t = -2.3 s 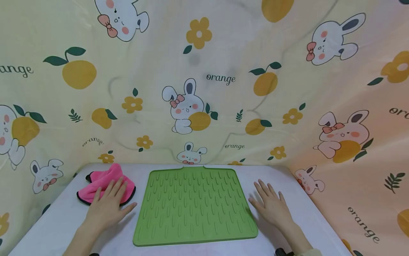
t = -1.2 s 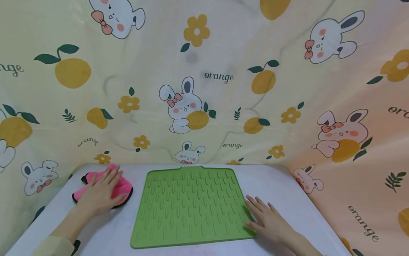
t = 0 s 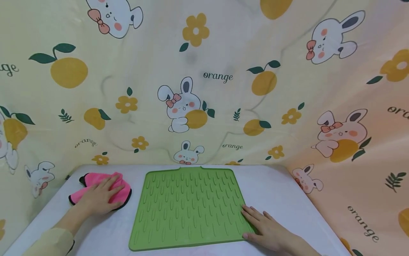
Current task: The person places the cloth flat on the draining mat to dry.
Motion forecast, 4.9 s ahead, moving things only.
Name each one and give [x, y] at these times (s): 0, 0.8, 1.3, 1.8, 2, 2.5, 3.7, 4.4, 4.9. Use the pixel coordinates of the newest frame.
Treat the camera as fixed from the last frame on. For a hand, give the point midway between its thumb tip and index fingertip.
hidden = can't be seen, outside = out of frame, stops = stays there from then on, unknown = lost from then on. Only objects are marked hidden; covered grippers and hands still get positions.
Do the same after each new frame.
pink cloth with black trim: [102, 189] [102, 190] [102, 190] [101, 190] [103, 190] [122, 180] [188, 200] [188, 204] [193, 205]
left hand: [128, 192] [128, 194] [128, 193] [125, 185] [124, 180] [133, 166] [206, 187] [212, 208] [204, 196]

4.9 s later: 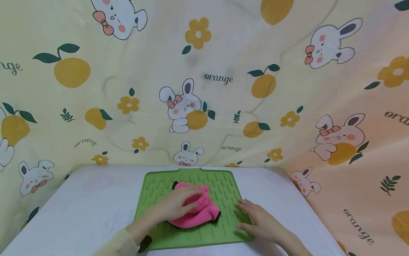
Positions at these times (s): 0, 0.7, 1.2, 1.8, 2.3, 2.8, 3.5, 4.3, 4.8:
pink cloth with black trim: [194, 206] [189, 206] [190, 207] [192, 203] [202, 210] [202, 214] [203, 214] [203, 211] [201, 210]
left hand: [205, 198] [176, 204] [177, 212] [182, 211] [197, 230] [190, 220] [191, 224] [182, 212] [173, 213]
right hand: [240, 214] [203, 218] [204, 229] [216, 212] [226, 220] [230, 209] [232, 211] [236, 206] [238, 209]

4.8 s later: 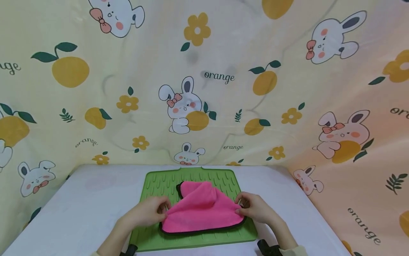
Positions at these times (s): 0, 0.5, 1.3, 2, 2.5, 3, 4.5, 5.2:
left hand: [173, 213] [175, 215] [181, 219] [168, 201] [171, 212] [170, 213] [172, 222] [168, 237]
right hand: [239, 208] [236, 206] [231, 205] [239, 196] [237, 206] [234, 211] [238, 210] [237, 232]

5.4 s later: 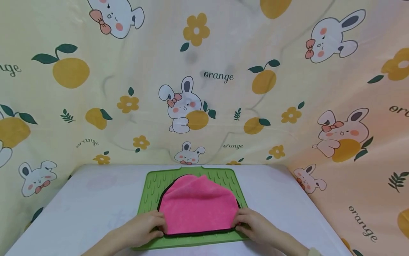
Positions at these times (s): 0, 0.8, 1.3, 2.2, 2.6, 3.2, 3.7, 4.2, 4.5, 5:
left hand: [169, 235] [168, 247] [173, 219] [183, 180] [185, 181] [184, 180] [178, 175] [170, 173] [165, 172] [167, 179]
right hand: [238, 228] [239, 237] [235, 216] [218, 183] [217, 184] [220, 182] [225, 178] [229, 179] stops

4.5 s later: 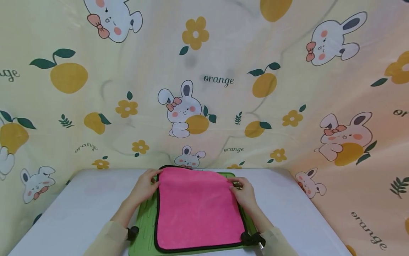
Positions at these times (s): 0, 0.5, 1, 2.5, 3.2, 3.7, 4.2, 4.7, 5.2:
left hand: [165, 177] [166, 183] [168, 182] [168, 184] [168, 184] [167, 184] [172, 205] [171, 250] [170, 253]
right hand: [232, 183] [230, 183] [226, 177] [227, 176] [229, 181] [229, 182] [234, 206] [239, 234] [241, 243]

